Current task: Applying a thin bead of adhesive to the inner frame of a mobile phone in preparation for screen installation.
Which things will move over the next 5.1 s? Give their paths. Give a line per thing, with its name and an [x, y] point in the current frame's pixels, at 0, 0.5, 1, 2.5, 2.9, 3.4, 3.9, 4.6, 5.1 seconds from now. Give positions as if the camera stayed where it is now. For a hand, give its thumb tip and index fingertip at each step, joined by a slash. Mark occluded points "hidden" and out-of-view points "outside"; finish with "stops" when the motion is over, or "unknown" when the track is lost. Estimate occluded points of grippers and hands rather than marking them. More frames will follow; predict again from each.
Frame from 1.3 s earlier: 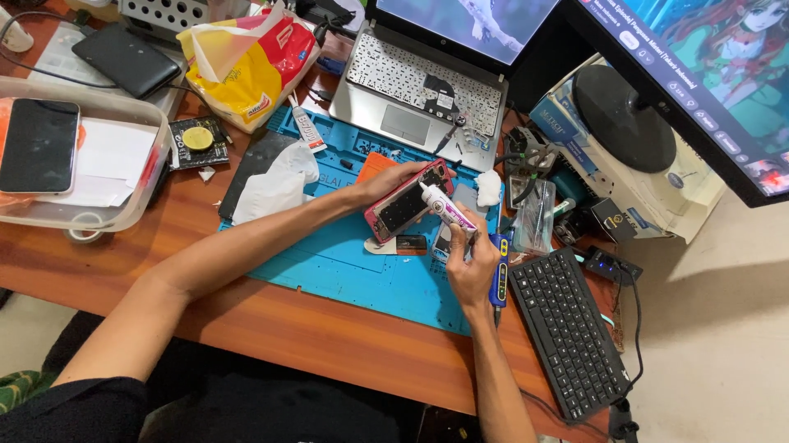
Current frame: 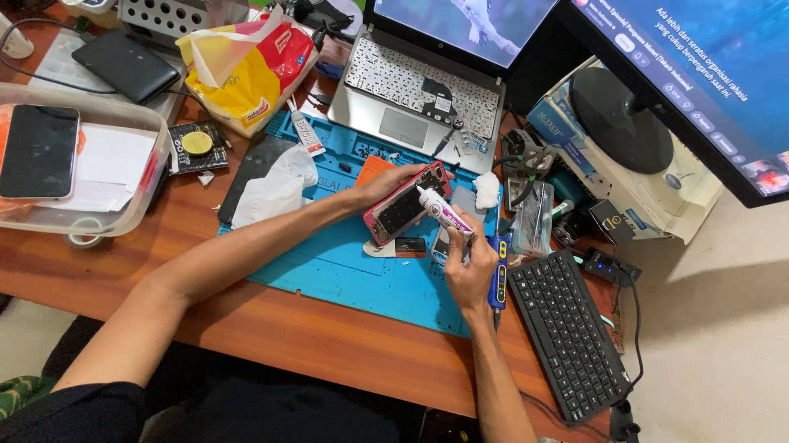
white and purple glue tube: [445, 212] [442, 212] [443, 212] [438, 214] [437, 214] [436, 215] [432, 214] [428, 216] [424, 219]
right hand: [453, 228]/[455, 211] [451, 229]/[452, 211] [450, 227]/[451, 210] [448, 228]/[448, 213] [446, 228]/[446, 214] [446, 229]/[446, 213] [442, 229]/[441, 213] [439, 230]/[438, 215] [435, 232]/[433, 216]

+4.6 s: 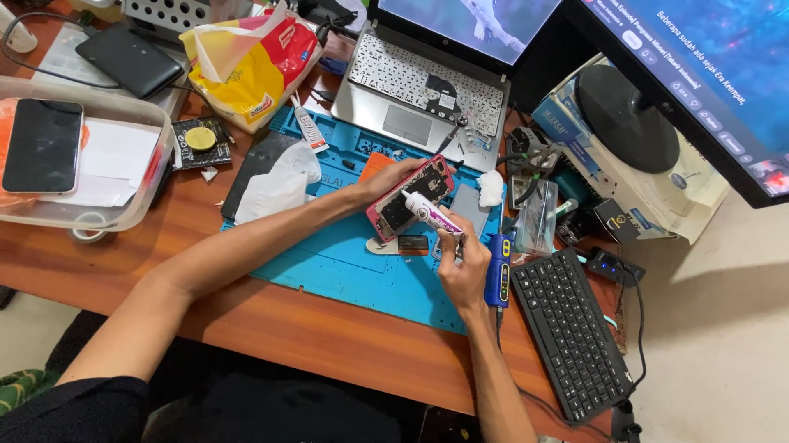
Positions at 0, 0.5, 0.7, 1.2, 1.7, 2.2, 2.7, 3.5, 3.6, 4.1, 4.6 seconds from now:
white and purple glue tube: [432, 214] [428, 217] [428, 217] [425, 218] [422, 221] [416, 223] [414, 225] [411, 229] stops
right hand: [443, 229]/[442, 213] [439, 231]/[437, 215] [438, 232]/[437, 216] [438, 233]/[435, 218] [436, 232]/[430, 217] [431, 239]/[427, 225] [433, 239]/[425, 226] [427, 240]/[420, 225] stops

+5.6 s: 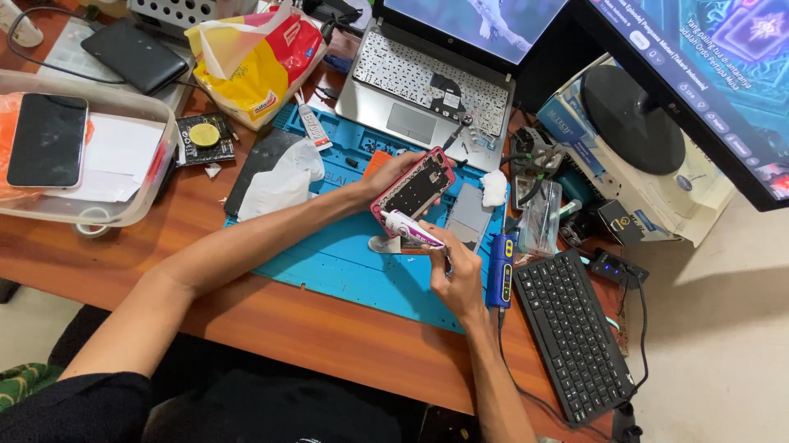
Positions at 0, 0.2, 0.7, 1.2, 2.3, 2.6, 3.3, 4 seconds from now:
white and purple glue tube: [413, 229] [414, 228] [413, 229] [415, 228] [417, 228] [417, 227] [422, 224] [427, 221]

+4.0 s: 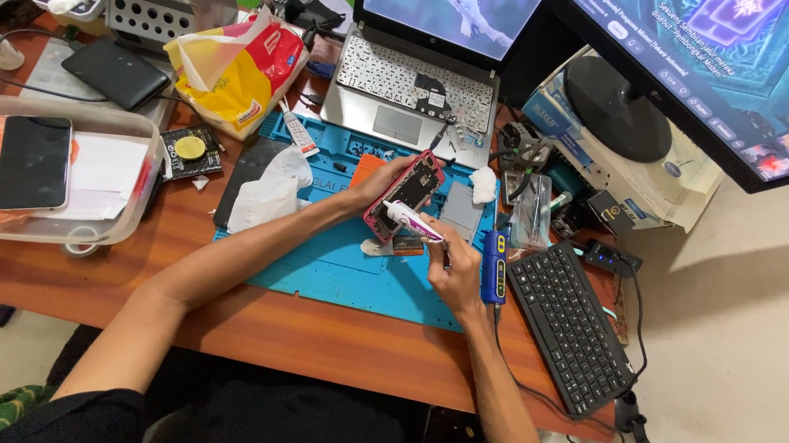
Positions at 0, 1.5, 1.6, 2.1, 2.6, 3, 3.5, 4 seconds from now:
white and purple glue tube: [414, 221] [423, 212] [424, 213] [428, 210] [432, 207] [435, 206] stops
right hand: [428, 236]/[422, 219] [436, 228]/[432, 214] [437, 228]/[434, 214] [440, 226]/[438, 210] [443, 223]/[441, 207] [446, 222]/[444, 206] [449, 220]/[447, 204] [450, 218]/[450, 203]

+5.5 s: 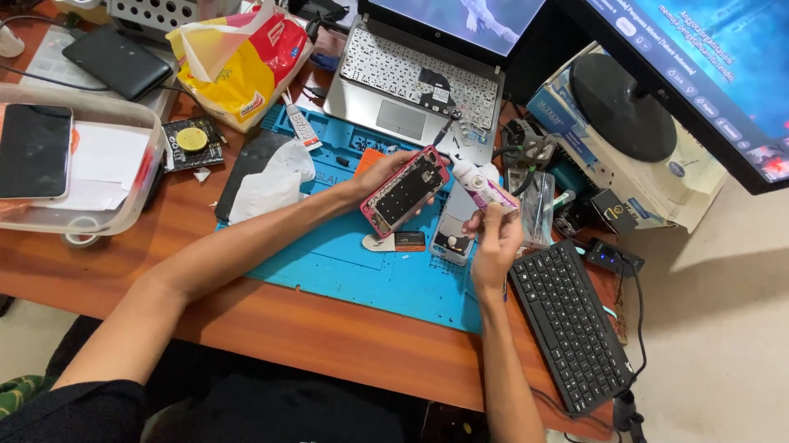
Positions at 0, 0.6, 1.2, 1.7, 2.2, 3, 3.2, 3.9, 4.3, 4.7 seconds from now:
pink phone frame: [404, 192] [395, 156] [394, 160] [399, 156] [401, 155] [402, 141] stops
white and purple glue tube: [482, 190] [493, 191] [444, 204] [440, 203] stops
left hand: [417, 151]/[439, 181] [386, 115]/[426, 139] [388, 124]/[419, 143] [396, 124]/[423, 139] [396, 119]/[424, 136] [387, 115]/[424, 132] [389, 117]/[424, 131] [381, 114]/[422, 133] stops
right hand: [497, 205]/[491, 189] [515, 206]/[491, 206] [471, 212]/[451, 208] [456, 216]/[449, 205] [443, 220]/[442, 204] [433, 227]/[442, 202] [443, 223]/[452, 199] [440, 221]/[447, 198] stops

